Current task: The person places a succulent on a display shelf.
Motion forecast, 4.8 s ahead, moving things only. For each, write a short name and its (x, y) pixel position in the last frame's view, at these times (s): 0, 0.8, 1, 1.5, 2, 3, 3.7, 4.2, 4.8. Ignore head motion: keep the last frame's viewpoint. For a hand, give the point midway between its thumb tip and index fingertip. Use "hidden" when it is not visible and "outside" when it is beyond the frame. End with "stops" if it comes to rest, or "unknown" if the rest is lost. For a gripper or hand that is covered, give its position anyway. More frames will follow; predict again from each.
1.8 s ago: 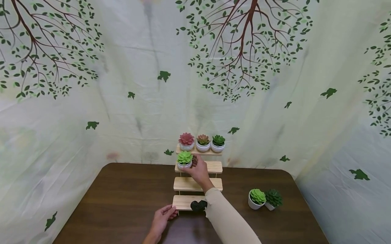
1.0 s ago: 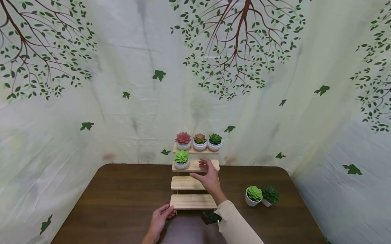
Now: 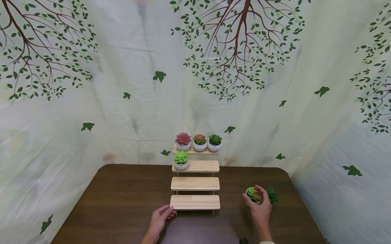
green succulent in smooth round white pot: (253, 196) (254, 197) (253, 197) (253, 197) (241, 195) (215, 168) (199, 159) stops
right hand: (244, 189) (249, 200) (248, 198) (246, 198) (235, 195) (209, 169) (194, 160) stops

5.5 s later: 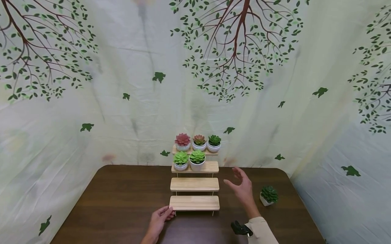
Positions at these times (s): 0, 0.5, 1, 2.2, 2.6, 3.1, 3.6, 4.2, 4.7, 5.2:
dark green succulent in square white pot: (268, 196) (268, 196) (268, 196) (269, 195) (268, 197) (260, 196) (244, 184) (228, 167) (219, 162) (215, 161)
right hand: (224, 173) (255, 181) (270, 194) (263, 199) (263, 200) (253, 197) (239, 185) (222, 168) (214, 163) (210, 161)

